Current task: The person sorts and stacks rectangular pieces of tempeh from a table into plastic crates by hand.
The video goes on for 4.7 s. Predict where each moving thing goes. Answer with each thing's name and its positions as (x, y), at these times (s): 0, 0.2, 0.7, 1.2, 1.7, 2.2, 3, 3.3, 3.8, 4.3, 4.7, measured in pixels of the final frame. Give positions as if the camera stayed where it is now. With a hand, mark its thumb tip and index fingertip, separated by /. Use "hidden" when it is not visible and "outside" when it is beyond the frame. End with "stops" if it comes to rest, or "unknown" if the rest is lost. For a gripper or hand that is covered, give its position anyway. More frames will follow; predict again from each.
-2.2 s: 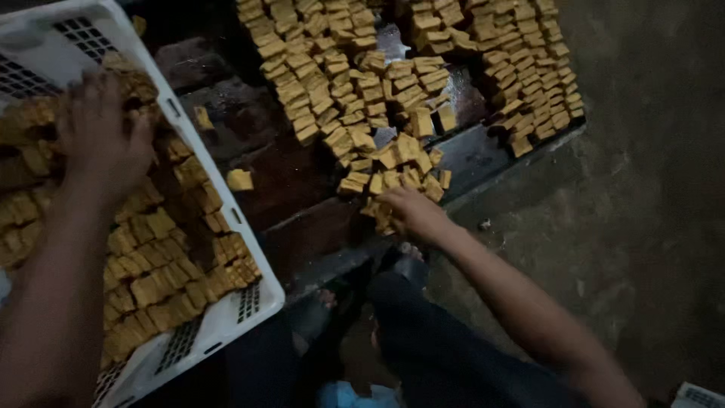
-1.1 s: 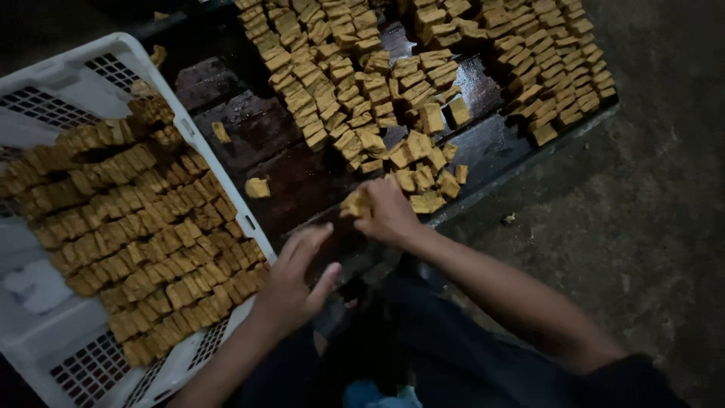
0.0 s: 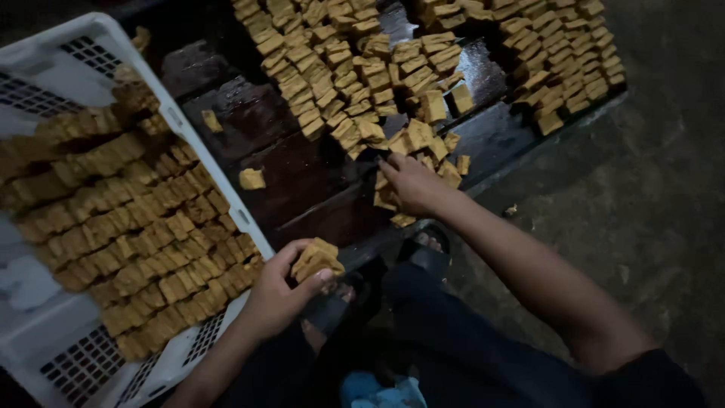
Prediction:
small stack of yellow tempeh pieces: (317, 262) (304, 260) (273, 254) (78, 316) (118, 350) (131, 349) hidden hidden hidden hidden hidden
small stack of yellow tempeh pieces: (386, 190) (386, 191) (384, 203) (376, 222) (377, 225) (375, 223) (375, 219) (260, 292) (131, 332) (138, 338) (139, 332)
left hand: (328, 269)/(329, 251) (312, 264)/(315, 245) (284, 257)/(288, 233) (98, 318)/(74, 317) (129, 375)/(115, 338) (139, 367)/(161, 342) (131, 366)/(151, 351) (152, 357)/(148, 346) (142, 340)/(144, 326) (133, 349)/(136, 325) (122, 358)/(121, 321)
right hand: (384, 192)/(377, 161) (394, 195)/(389, 175) (385, 223)/(384, 191) (377, 236)/(374, 192) (382, 243)/(379, 205) (381, 239)/(376, 200) (378, 233)/(384, 206) (261, 308)/(229, 258) (115, 351)/(142, 310) (158, 343)/(134, 327) (163, 341)/(162, 311)

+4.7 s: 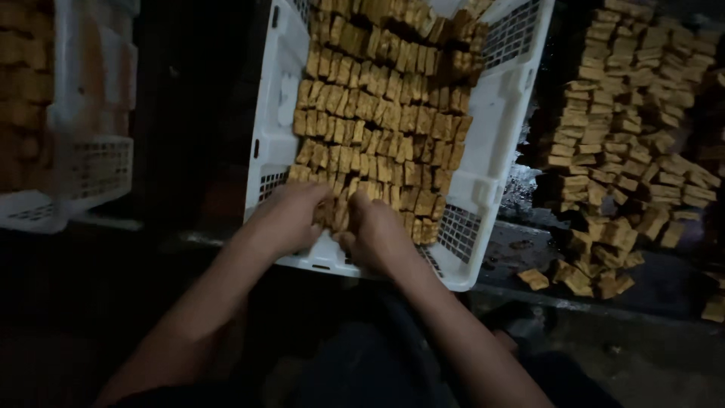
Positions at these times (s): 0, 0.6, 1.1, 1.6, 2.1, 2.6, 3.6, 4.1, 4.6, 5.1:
small stack of yellow tempeh pieces: (335, 215) (352, 212) (349, 222) stops
small stack of yellow tempeh pieces: hidden (577, 196) (577, 196) (577, 196) (564, 215) (374, 221) (371, 218) (385, 195) (368, 225) (368, 225)
left hand: (318, 226)/(331, 196) (349, 233)/(364, 190) (360, 238)/(357, 221) (359, 235)/(361, 223) (361, 231)/(361, 219) (350, 236)/(364, 195) (365, 237)/(359, 208) (365, 223)/(369, 206) (381, 242)/(394, 221) (392, 236)/(395, 221)
right hand: (342, 235)/(351, 211) (355, 222)/(363, 207) (531, 251)/(527, 235) (560, 242)/(567, 218) (555, 226)/(572, 218) (363, 227)/(399, 219) (380, 225)/(386, 218) (411, 197)/(406, 191) (571, 203)/(583, 169) (559, 199)/(582, 181)

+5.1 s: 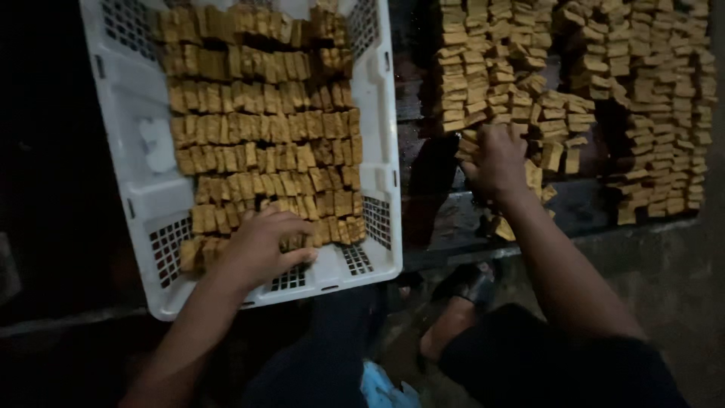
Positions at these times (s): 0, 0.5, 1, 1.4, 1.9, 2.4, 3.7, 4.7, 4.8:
small stack of yellow tempeh pieces: (469, 145) (318, 237) (334, 237) (328, 239) (328, 239) hidden hidden hidden hidden
small stack of yellow tempeh pieces: (453, 118) (453, 118) (453, 118) (455, 110) (460, 124) (344, 224) (355, 237) stops
small stack of yellow tempeh pieces: (451, 93) (451, 93) (451, 93) (451, 93) (451, 93) (451, 93) (448, 85) (190, 205) (206, 210)
left hand: (314, 248)/(316, 232) (301, 252)/(306, 219) (334, 251)/(340, 232) (337, 250)/(342, 234) (340, 242)/(341, 228) (338, 243)/(324, 234) (350, 228)/(358, 204) (179, 209)/(183, 182) (186, 209)/(206, 183)
right hand: (468, 162)/(480, 141) (306, 247)/(343, 225) (334, 240)/(327, 234) (462, 130)/(451, 100) (448, 143)/(474, 128) (329, 241)/(345, 216) (441, 107)/(451, 68) (169, 247)/(193, 221) (212, 237)/(216, 227)

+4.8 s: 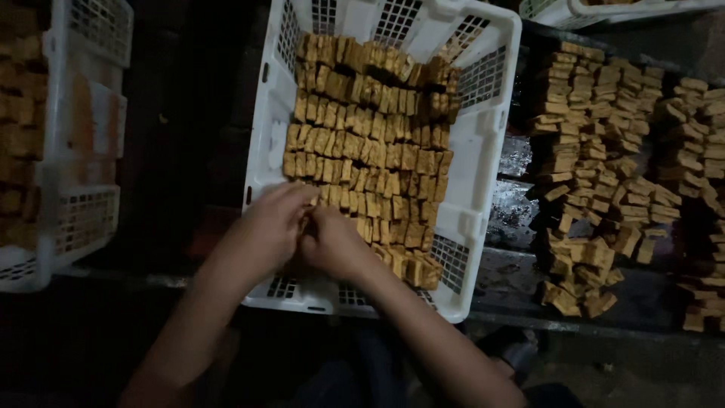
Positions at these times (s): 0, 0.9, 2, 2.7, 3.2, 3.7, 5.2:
small stack of yellow tempeh pieces: (306, 215) hidden hidden (281, 224) stops
small stack of yellow tempeh pieces: (548, 122) (549, 110) (327, 228) (359, 241) hidden hidden hidden
small stack of yellow tempeh pieces: (557, 84) (557, 84) (557, 84) (557, 84) (557, 84) (558, 75) (385, 233)
left hand: (298, 212)/(319, 192) (309, 233)/(313, 220) (325, 236)/(316, 212) (354, 242)/(367, 220) (358, 240)/(360, 226) (356, 242)/(358, 226) (352, 242)/(360, 219)
right hand: (303, 241)/(305, 232) (549, 116)/(553, 87) (319, 234)/(352, 222) (367, 245)/(375, 226) (561, 187)/(573, 157) (568, 96)/(560, 63) (359, 237)/(413, 223)

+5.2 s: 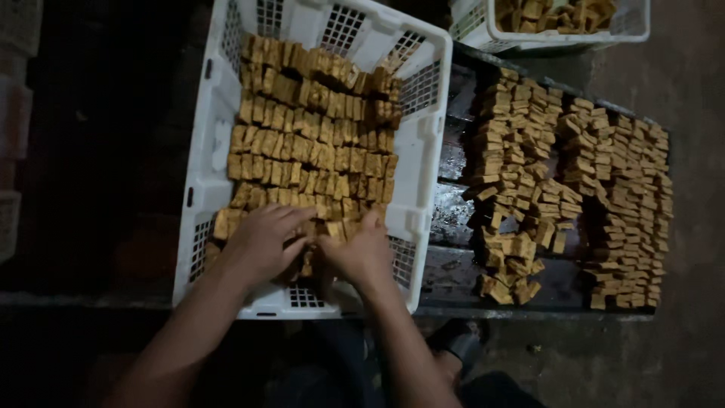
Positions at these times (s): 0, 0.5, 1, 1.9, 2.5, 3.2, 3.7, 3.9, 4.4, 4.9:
small stack of yellow tempeh pieces: (339, 231) (337, 233) (336, 235) hidden hidden hidden hidden hidden (309, 232) (309, 232)
small stack of yellow tempeh pieces: (489, 173) (489, 173) (489, 173) (489, 173) (490, 184) (366, 227) (377, 243) (374, 241) (366, 237) (366, 237)
left hand: (306, 240)/(314, 217) (317, 242)/(320, 220) (327, 233)/(324, 226) (364, 250)/(364, 232) (368, 249)/(360, 234) (361, 253)/(366, 213) (388, 249)/(388, 235) (391, 257)/(386, 236) (294, 264)/(280, 238) (271, 258)/(264, 243)
right hand: (314, 234)/(365, 221) (345, 245)/(353, 223) (355, 240)/(356, 234) (485, 186)/(495, 169) (475, 194)/(498, 181) (360, 244)/(374, 240) (554, 272)/(542, 239) (560, 278)/(549, 253) (496, 223)/(491, 201) (493, 210)/(508, 181)

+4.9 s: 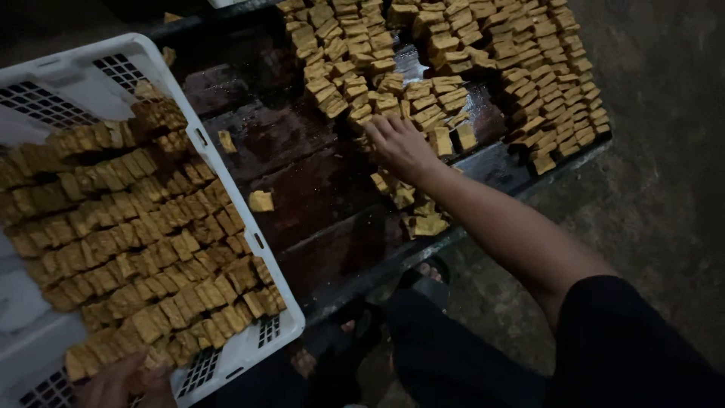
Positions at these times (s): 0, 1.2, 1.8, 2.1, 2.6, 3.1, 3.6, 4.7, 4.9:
small stack of yellow tempeh pieces: (373, 130) (211, 311) (198, 292) (208, 277) (165, 327) (66, 319) (85, 304) (114, 315) hidden
left hand: (155, 358)/(140, 349) (165, 293)/(218, 246) (148, 297)/(180, 259) (183, 283)/(178, 254) (120, 335)/(129, 301) outside (93, 292)/(80, 280) (130, 306)/(127, 285) (115, 326)/(112, 322)
right hand: (372, 158)/(364, 122) (210, 340)/(187, 287) (235, 308)/(239, 264) (246, 278)/(256, 262) (212, 338)/(191, 282) (66, 340)/(86, 296) (49, 335)/(70, 305) (102, 322)/(87, 316) (254, 293)/(224, 263)

